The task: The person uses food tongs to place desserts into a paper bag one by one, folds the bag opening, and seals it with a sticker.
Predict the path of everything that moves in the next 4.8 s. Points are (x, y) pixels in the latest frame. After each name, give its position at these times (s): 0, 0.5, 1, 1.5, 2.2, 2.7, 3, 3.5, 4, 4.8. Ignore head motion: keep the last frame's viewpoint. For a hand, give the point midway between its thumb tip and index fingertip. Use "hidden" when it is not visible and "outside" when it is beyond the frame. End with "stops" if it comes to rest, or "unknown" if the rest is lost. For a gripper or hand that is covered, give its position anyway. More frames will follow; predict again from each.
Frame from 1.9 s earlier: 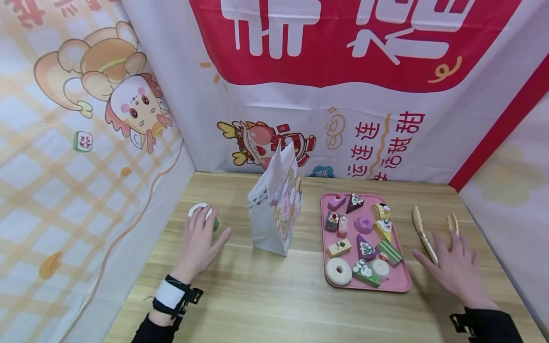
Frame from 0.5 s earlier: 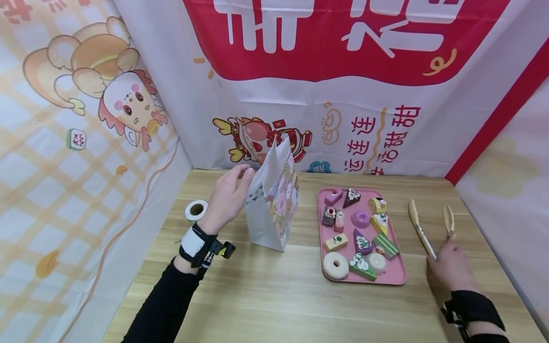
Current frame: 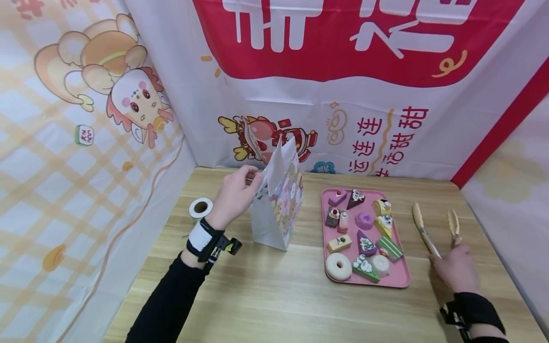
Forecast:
white printed paper bag: (278, 198) (278, 199) (284, 210) (277, 214) (280, 211) (281, 209) (281, 210) (282, 209) (286, 212) (286, 213)
cream-tipped metal food tongs: (439, 234) (443, 240) (442, 240) (438, 238) (430, 233) (424, 227) (417, 226) (411, 228) (404, 225) (398, 221)
left hand: (256, 172) (256, 173) (258, 181) (250, 190) (254, 190) (254, 186) (257, 195) (259, 198) stops
right hand: (438, 252) (441, 260) (436, 257) (435, 257) (432, 253) (427, 250) (422, 248) (417, 246) (410, 243) (404, 241)

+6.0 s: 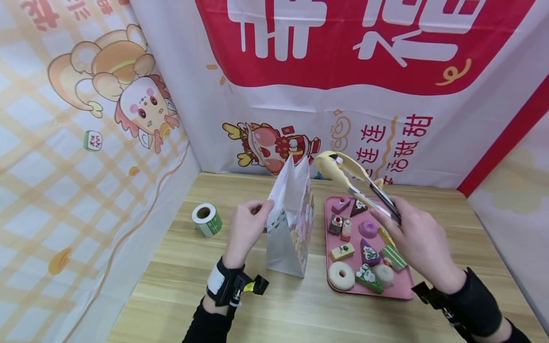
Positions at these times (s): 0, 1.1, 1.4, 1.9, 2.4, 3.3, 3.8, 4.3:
cream-tipped metal food tongs: (362, 188) (324, 193) (326, 194) (332, 191) (382, 199) (438, 272) (430, 278) (422, 284)
yellow roll cake: (332, 163) (295, 181) (288, 193) hidden hidden hidden hidden hidden
right hand: (374, 209) (344, 212) (346, 211) (350, 208) (394, 222) (448, 297) unknown

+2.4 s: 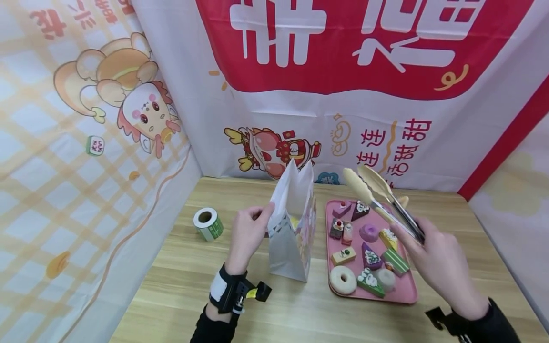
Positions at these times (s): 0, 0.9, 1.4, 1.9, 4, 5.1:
cream-tipped metal food tongs: (383, 202) (440, 275) (432, 282) (424, 288) hidden (427, 279)
green striped rectangular cake: (395, 262) (395, 262) (395, 262) (395, 262) hidden (391, 236)
right hand: (395, 225) (451, 301) unknown

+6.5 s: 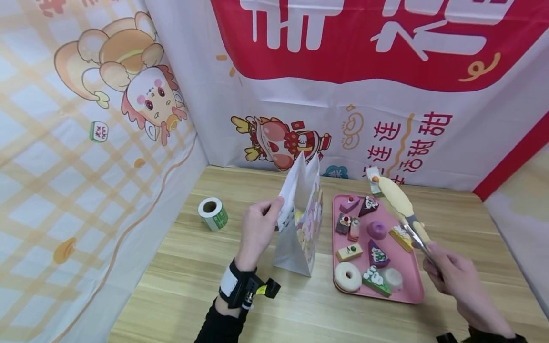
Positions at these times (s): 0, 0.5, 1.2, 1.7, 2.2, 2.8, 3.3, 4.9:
cream-tipped metal food tongs: (409, 220) (368, 202) (343, 198) (347, 202) (391, 233) (406, 288) (409, 300) (406, 307)
green striped rectangular cake: (375, 180) (323, 163) (305, 172) hidden hidden hidden hidden hidden
right hand: (419, 254) (386, 222) (362, 220) (366, 223) (406, 253) (425, 305) (426, 319) (422, 327)

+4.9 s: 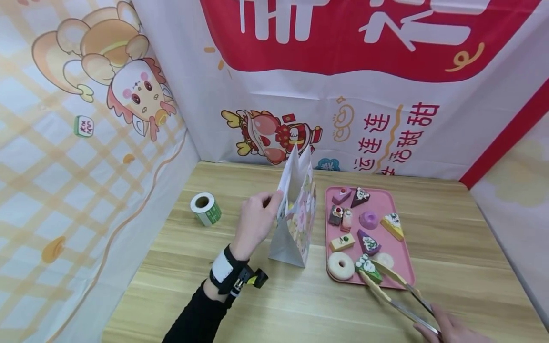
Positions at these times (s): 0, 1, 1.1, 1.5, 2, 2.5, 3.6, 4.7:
cream-tipped metal food tongs: (397, 293) (398, 294) (398, 294) (400, 292) (398, 281) (392, 269) (343, 192) (342, 193)
green triangular cake slice: (368, 270) (368, 268) (368, 268) (367, 262) (365, 247) (359, 229) (302, 158) (293, 194)

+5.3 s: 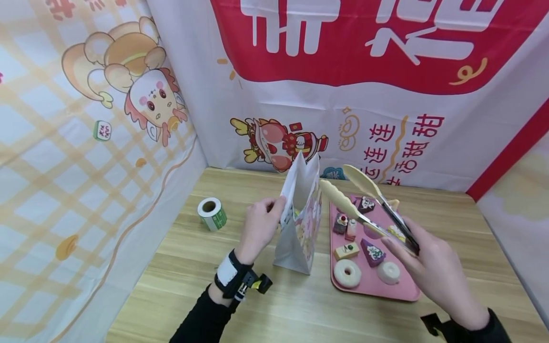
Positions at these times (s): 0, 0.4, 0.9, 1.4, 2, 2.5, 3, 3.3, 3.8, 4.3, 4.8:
cream-tipped metal food tongs: (371, 209) (383, 241) (376, 279) (387, 298) (383, 301) (378, 298) stops
right hand: (384, 229) (392, 261) (386, 300) (396, 317) (393, 324) (389, 321) stops

